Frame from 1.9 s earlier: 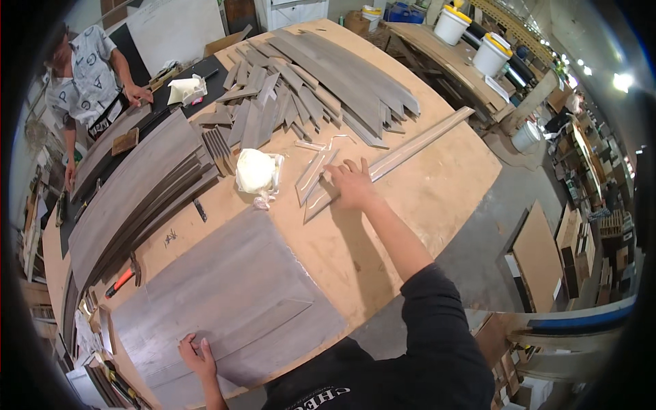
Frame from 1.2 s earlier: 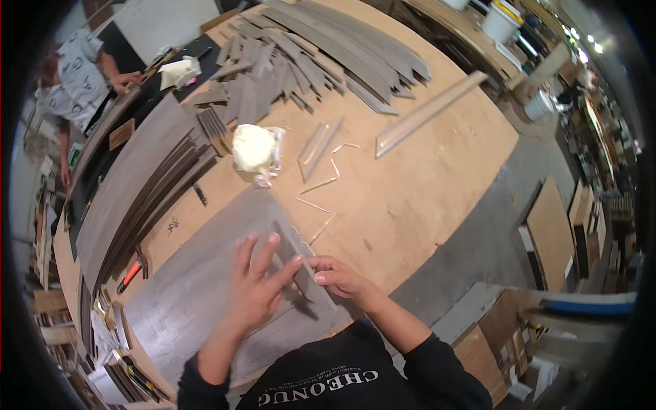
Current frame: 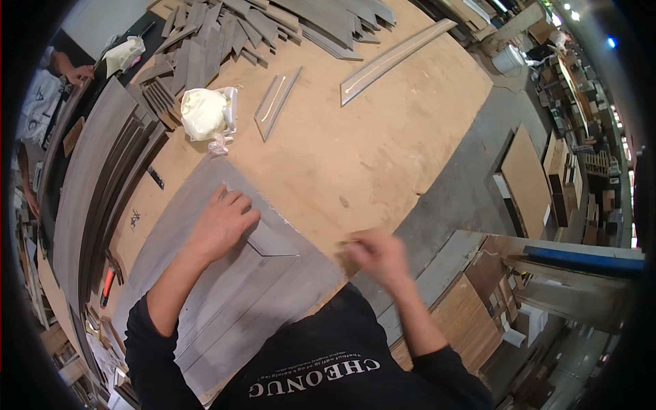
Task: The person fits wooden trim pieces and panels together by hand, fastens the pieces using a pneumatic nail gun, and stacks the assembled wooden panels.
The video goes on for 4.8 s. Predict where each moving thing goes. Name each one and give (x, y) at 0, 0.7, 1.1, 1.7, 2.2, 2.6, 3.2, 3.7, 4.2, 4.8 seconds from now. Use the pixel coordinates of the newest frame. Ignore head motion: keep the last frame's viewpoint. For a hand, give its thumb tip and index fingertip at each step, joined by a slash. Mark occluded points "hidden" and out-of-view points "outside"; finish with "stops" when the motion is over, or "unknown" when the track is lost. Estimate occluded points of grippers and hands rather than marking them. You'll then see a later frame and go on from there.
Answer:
left hand: (242, 224)/(255, 214) (277, 290)/(262, 264) (279, 289)/(264, 260) (266, 249)/(281, 220) (268, 251)/(282, 228) (268, 254)/(281, 229) (268, 255)/(280, 232) (278, 295)/(262, 266) (278, 293)/(265, 267) (262, 276)/(247, 256)
right hand: (351, 248)/(353, 238) (297, 248)/(296, 240) (298, 245)/(297, 239) (309, 255)/(307, 243) (309, 260)/(309, 247) (309, 259)/(308, 248) (311, 256)/(313, 251) (298, 251)/(301, 242) (302, 252)/(304, 246) (302, 169)/(307, 151)

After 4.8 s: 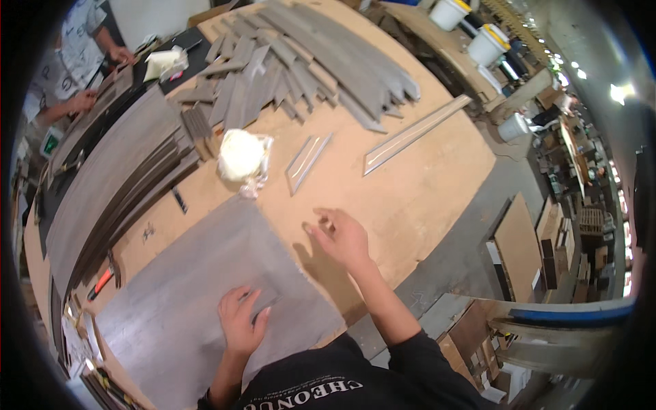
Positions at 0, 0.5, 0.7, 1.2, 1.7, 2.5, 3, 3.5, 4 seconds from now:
short mitered gray trim piece: (277, 270) (277, 270) (277, 270) (277, 270) (277, 270) (277, 270) (277, 245) (273, 246) (270, 252)
long mitered gray trim piece: (416, 131) (420, 131) (397, 171) (253, 348) (213, 354) (172, 323) (183, 291) (188, 287) (188, 282)
left hand: (266, 315)/(255, 295) (234, 317)/(225, 302) (248, 306)/(244, 290) (250, 308)/(243, 287) (195, 407)/(190, 386) (165, 359)/(169, 346) (164, 328)/(149, 304) (176, 321)/(160, 292) (182, 310)/(177, 282)
right hand: (317, 225)/(323, 210) (388, 164)/(373, 155) (353, 227)/(337, 209) (223, 377)/(179, 357) (266, 352)/(246, 337) (206, 315)/(185, 294) (279, 261)/(296, 242) (276, 261)/(292, 241) (275, 264)/(291, 244)

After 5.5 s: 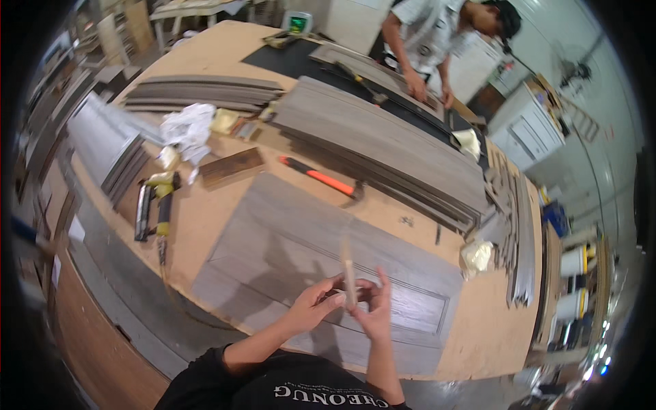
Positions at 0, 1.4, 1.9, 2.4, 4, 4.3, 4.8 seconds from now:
short mitered gray trim piece: (447, 318) (447, 318) (447, 318) (447, 318) (414, 245) (412, 258) (355, 312)
short mitered gray trim piece: (348, 273) (231, 240) (227, 252) (211, 276) (190, 304) (194, 295) (194, 306)
long mitered gray trim piece: (367, 264) (339, 259) (340, 265) (327, 275) (311, 242) (301, 237) (271, 262)
gray wooden door panel: (359, 292) (359, 292) (359, 292) (328, 303) (305, 274) (307, 259) (304, 269)
left hand: (340, 298)/(343, 282) (242, 252)/(225, 238) (240, 261)/(222, 250) (223, 291)/(205, 279) (178, 326)/(178, 317) (193, 327)/(191, 319) (219, 338)/(201, 322)
right hand: (349, 306)/(382, 270) (290, 251)/(300, 233) (287, 260)/(296, 242) (278, 283)/(286, 261) (407, 239)/(411, 237) (417, 228)/(422, 220) (235, 339)/(219, 319)

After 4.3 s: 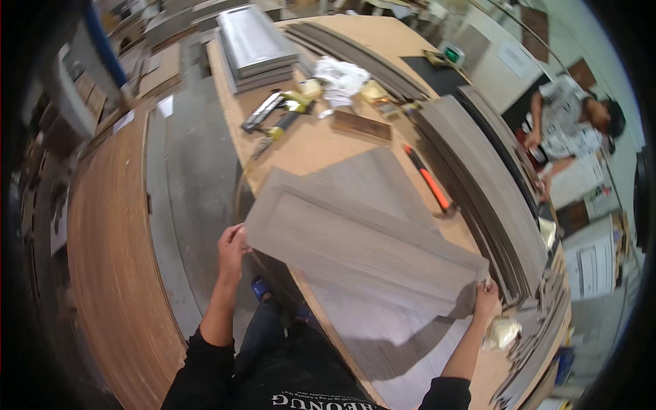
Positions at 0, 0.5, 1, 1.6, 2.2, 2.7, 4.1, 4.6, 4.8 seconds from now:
short mitered gray trim piece: (472, 290) (417, 283) (265, 235) (233, 232) (277, 256) (322, 266) (315, 272) (322, 267) (324, 248)
short mitered gray trim piece: (262, 207) (264, 210) (270, 213) (272, 211) (270, 210) (282, 212) (268, 209) stops
long mitered gray trim piece: (390, 222) (364, 215) (322, 202) (309, 201) (326, 202) (354, 215) (338, 207) stops
left hand: (239, 229)/(241, 223) (257, 253)/(251, 230) (260, 255)/(256, 234) (258, 253)/(255, 239) (260, 252)/(257, 232) (267, 257)/(260, 227) (262, 254)/(257, 229) (261, 245)/(258, 234) (259, 253)/(255, 239)
right hand: (476, 283)/(482, 279) (273, 263)/(276, 235) (273, 259)/(272, 235) (275, 258)/(276, 235) (273, 256)/(275, 233) (327, 189)/(332, 185) (270, 255)/(267, 228) (268, 254)/(264, 228) (267, 256)/(261, 227)

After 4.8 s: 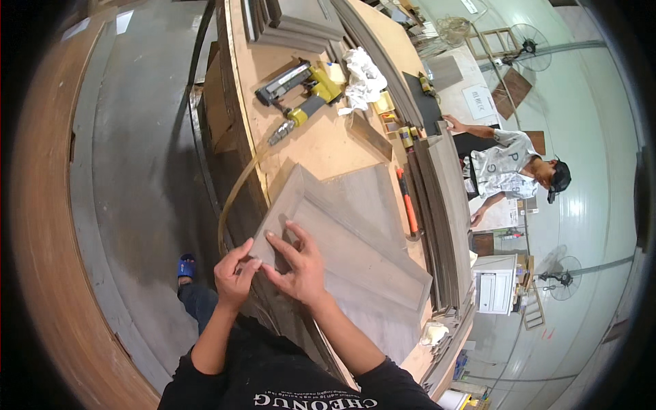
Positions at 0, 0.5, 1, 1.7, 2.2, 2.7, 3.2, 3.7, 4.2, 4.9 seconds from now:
short mitered gray trim piece: (423, 294) (438, 281) (446, 285) (439, 273) (428, 271) (427, 270) (425, 269) (441, 277) (445, 292) (436, 290)
short mitered gray trim piece: (278, 210) (281, 210) (278, 216) (278, 213) (281, 215) (281, 215) (281, 216) (284, 212) (270, 210) (224, 336)
long mitered gray trim piece: (372, 228) (378, 222) (380, 230) (374, 223) (370, 220) (370, 219) (368, 219) (378, 221) (377, 238) (346, 276)
gray wooden door panel: (355, 259) (365, 249) (369, 256) (363, 250) (359, 246) (359, 246) (357, 245) (366, 250) (365, 264) (345, 306)
yellow pneumatic nail gun: (305, 92) (305, 92) (305, 92) (196, 194) (201, 232) (201, 230) (201, 233) (209, 213) (315, 94) (322, 107)
left hand: (256, 260)/(251, 242) (250, 258)/(249, 247) (308, 127)/(316, 101) (183, 220)/(189, 196) (189, 255)/(189, 224) (188, 257)/(193, 230) (187, 261)/(188, 228) (195, 243)/(203, 223) (303, 134)/(304, 117) (226, 290)/(229, 286)
right hand: (269, 267)/(271, 234) (268, 267)/(273, 235) (263, 272)/(265, 241) (267, 269)/(270, 239) (270, 272)/(272, 241) (270, 271)/(273, 242) (271, 273)/(273, 243) (269, 268)/(274, 238) (303, 278)/(332, 265) (352, 323)/(369, 326)

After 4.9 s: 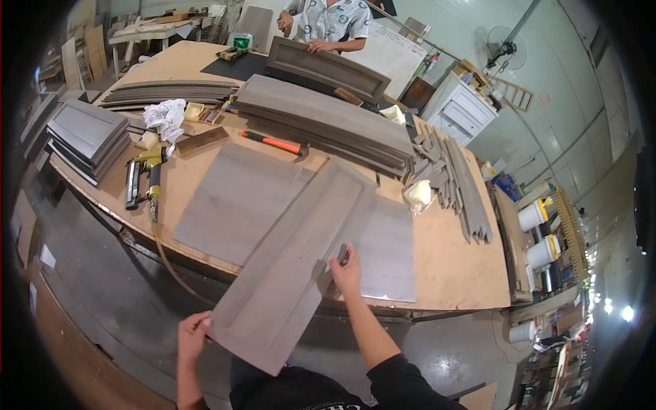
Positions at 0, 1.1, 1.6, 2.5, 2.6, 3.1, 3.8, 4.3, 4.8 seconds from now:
short mitered gray trim piece: (352, 172) (340, 161) (341, 160) (348, 160) (351, 162) (344, 159) stops
short mitered gray trim piece: (243, 351) (304, 343) (299, 342) (278, 333) (281, 333) (293, 338) (302, 346) (295, 343) (293, 342)
long mitered gray trim piece: (273, 236) (292, 247) (293, 246) (289, 234) stops
gray wooden door panel: (297, 254) (320, 259) (318, 257) (316, 250) (315, 251) (315, 248) stops
left hand: (208, 320)/(211, 316) (271, 344)/(267, 331) (264, 340)/(262, 328) (242, 322)/(243, 318) (243, 320)/(244, 316) (247, 325)/(249, 322) (251, 329)/(253, 322) (249, 338)/(250, 323) (219, 296)/(221, 278)
right hand: (329, 258)/(350, 246) (289, 347)/(288, 324) (285, 344)/(283, 319) (323, 351)/(328, 339) (322, 351)/(327, 339) (326, 355)/(331, 344) (331, 359)/(336, 350) (328, 358)/(331, 352) (332, 361)/(342, 353)

